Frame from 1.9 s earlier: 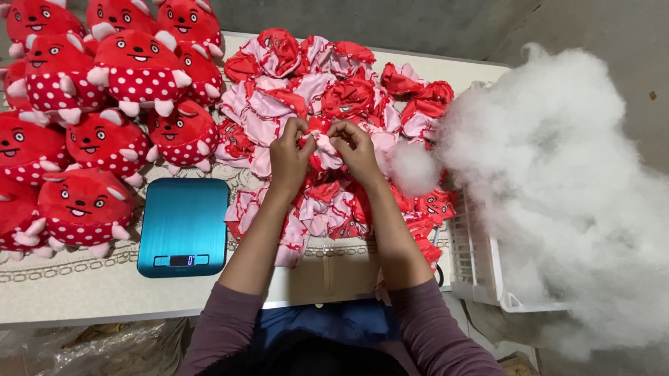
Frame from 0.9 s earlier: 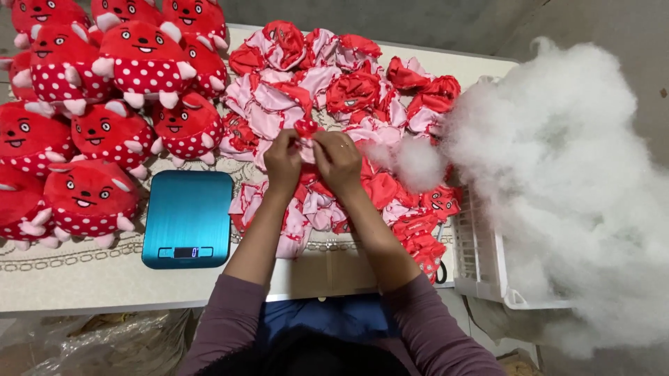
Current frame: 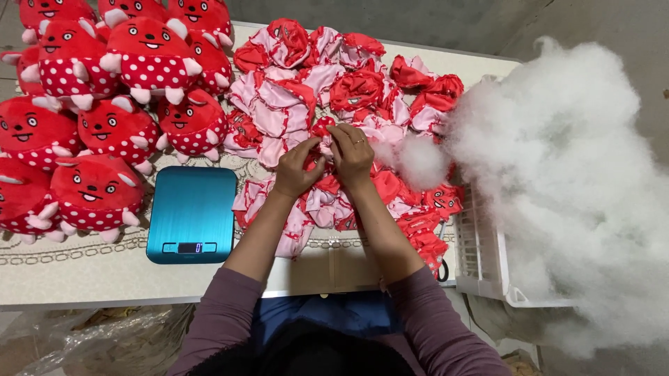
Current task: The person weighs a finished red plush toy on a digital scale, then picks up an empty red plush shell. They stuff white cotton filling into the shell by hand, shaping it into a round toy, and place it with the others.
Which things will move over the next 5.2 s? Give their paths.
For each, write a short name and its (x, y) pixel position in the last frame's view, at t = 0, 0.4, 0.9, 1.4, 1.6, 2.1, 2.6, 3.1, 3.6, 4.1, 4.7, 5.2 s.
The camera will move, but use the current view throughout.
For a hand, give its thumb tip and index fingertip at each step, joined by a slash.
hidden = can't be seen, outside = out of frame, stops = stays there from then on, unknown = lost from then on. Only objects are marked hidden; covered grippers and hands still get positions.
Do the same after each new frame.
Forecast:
red polka-dot plush shell: (323, 141) (316, 144) (302, 147) (312, 150) (312, 147) (305, 141) (303, 149) (302, 147) (313, 144) (324, 136) (304, 135) (312, 133)
left hand: (323, 157)/(320, 140) (319, 149)/(312, 147) (299, 140)/(292, 139) (308, 140)/(305, 139) (309, 142)/(307, 142) (299, 139)/(295, 137) (289, 136)/(288, 130) (289, 133)/(289, 129) (306, 140)/(305, 136) (329, 154)/(320, 141) (306, 143)/(297, 141) (308, 146)/(307, 138)
right hand: (332, 133)/(329, 129) (322, 139)/(320, 136) (302, 142)/(304, 142) (312, 141)/(313, 132) (317, 141)/(318, 136) (307, 145)/(309, 142) (310, 161)/(309, 139) (312, 152)/(306, 134) (321, 147)/(323, 140) (336, 135)/(337, 131) (301, 150)/(313, 135) (317, 147)/(322, 140)

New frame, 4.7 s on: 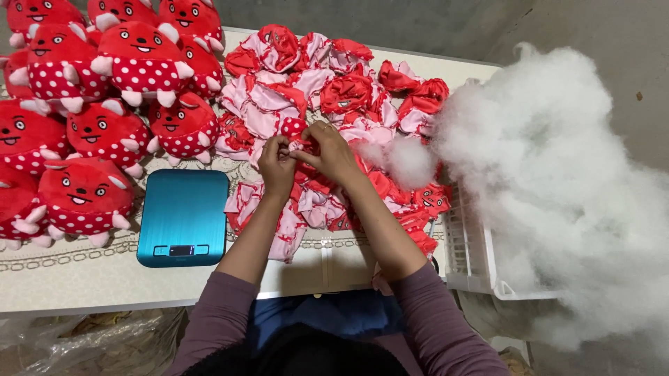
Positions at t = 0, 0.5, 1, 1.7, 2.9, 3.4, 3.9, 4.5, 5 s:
red polka-dot plush shell: (295, 139) (303, 138) (309, 138) (301, 137) (302, 135) (301, 134) (298, 139) (301, 136) (312, 136)
left hand: (297, 148)/(288, 145) (299, 150)/(297, 142) (307, 153)/(301, 137) (298, 149)/(295, 140) (293, 146)/(289, 145) (303, 147)/(302, 144) (292, 143)/(291, 143) (288, 144)/(287, 144) (314, 158)/(312, 160)
right hand: (292, 154)/(304, 139) (307, 151)/(312, 144) (312, 143)/(318, 145) (300, 148)/(302, 143) (303, 159)/(302, 145) (314, 139)/(317, 136) (304, 154)/(304, 136) (300, 164)/(307, 152) (324, 138)/(327, 144)

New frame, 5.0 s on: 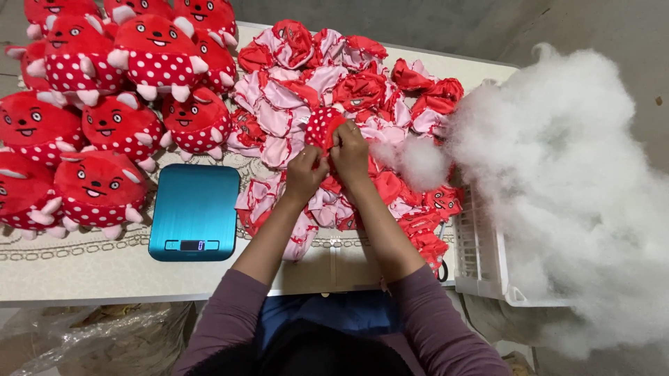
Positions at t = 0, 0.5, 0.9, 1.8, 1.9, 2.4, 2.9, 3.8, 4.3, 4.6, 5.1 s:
red polka-dot plush shell: (323, 134) (324, 141) (320, 138) (324, 128) (321, 133) (322, 145) (331, 135) (336, 123) (329, 111) (320, 125) (320, 132)
left hand: (324, 156)/(322, 158) (330, 158)/(325, 154) (305, 130)/(300, 113) (293, 113)/(291, 140) (306, 115)/(296, 102) (326, 119)/(327, 102) (323, 116)/(326, 105) (322, 134)/(328, 125) (312, 127)/(310, 117) (292, 123)/(308, 110) (318, 130)/(312, 137)
right hand: (335, 136)/(338, 142) (323, 136)/(316, 121) (330, 139)/(326, 130) (351, 126)/(349, 112) (344, 131)/(339, 116) (329, 126)/(323, 127) (341, 132)/(340, 110) (352, 115)/(352, 116) (315, 136)/(309, 115) (344, 131)/(332, 114) (329, 129)/(319, 118)

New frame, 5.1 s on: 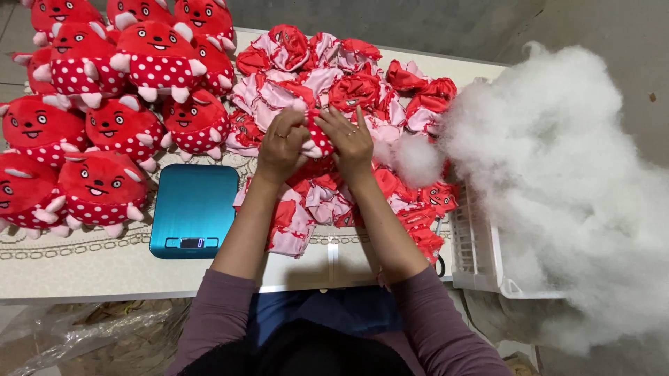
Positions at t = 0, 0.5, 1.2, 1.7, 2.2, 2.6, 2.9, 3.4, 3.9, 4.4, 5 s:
red polka-dot plush shell: (316, 132) (303, 131) (302, 132) (303, 133) (313, 135) (324, 116) (310, 119) (308, 122) (324, 131) (328, 144) (320, 129)
left hand: (313, 129)/(308, 136) (303, 123)/(300, 125) (293, 122)/(303, 117) (288, 124)/(298, 115) (298, 121)/(295, 111) (314, 128)/(323, 113) (310, 125)/(316, 116) (296, 127)/(304, 116) (313, 140)/(322, 134) (323, 138)/(319, 108) (299, 116)/(303, 94)
right hand: (324, 129)/(314, 118) (309, 139)/(299, 120) (319, 138)/(310, 120) (324, 136)/(315, 128) (334, 127)/(331, 126) (334, 119)/(345, 99) (323, 138)/(312, 119) (329, 138)/(319, 130) (349, 130)/(352, 144) (351, 132)/(362, 145) (328, 153)/(320, 130)

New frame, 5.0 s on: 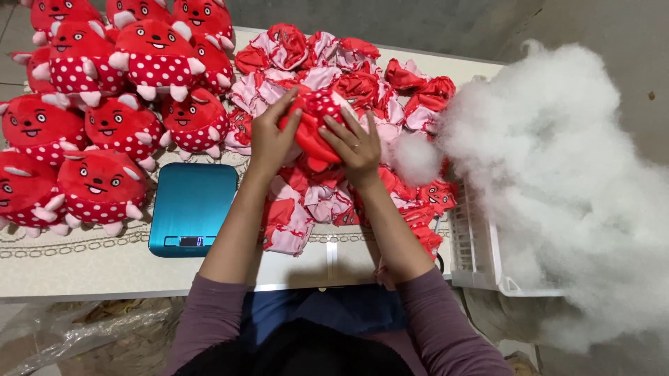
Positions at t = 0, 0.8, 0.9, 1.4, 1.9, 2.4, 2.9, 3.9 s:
red polka-dot plush shell: (319, 127) (338, 139) (338, 141) (332, 142) (314, 124) (315, 140) (316, 149) (301, 149)
left hand: (298, 114)/(301, 92) (327, 133)/(335, 123) (324, 132)/(331, 123) (318, 135)/(324, 128) (305, 123)/(304, 109) (304, 130)/(303, 127) (309, 144)/(309, 139) (360, 158)/(370, 131)
right hand: (326, 151)/(319, 128) (339, 129)/(348, 131) (338, 129)/(348, 131) (332, 127)/(336, 126) (316, 132)/(319, 114) (325, 135)/(326, 121) (329, 148)/(324, 147) (369, 159)/(366, 146)

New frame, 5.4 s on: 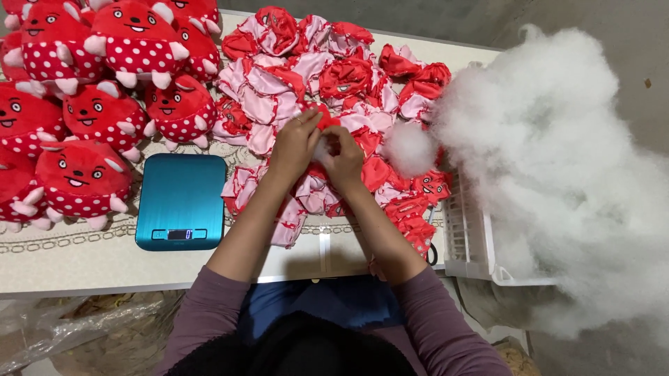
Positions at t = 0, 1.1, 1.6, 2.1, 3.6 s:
red polka-dot plush shell: (321, 131) (315, 126) (303, 116) (318, 126) (304, 127)
small tuft of white cotton: (324, 153) (312, 138) (315, 133) (318, 127) hidden
left hand: (319, 129)/(324, 115) (307, 122)/(305, 109) (320, 129)/(319, 117) (307, 120)/(308, 105) (296, 118)/(305, 88)
right hand: (318, 143)/(323, 132) (312, 149)/(312, 120) (326, 124)/(311, 104) (319, 120)/(321, 113) (309, 132)/(300, 110)

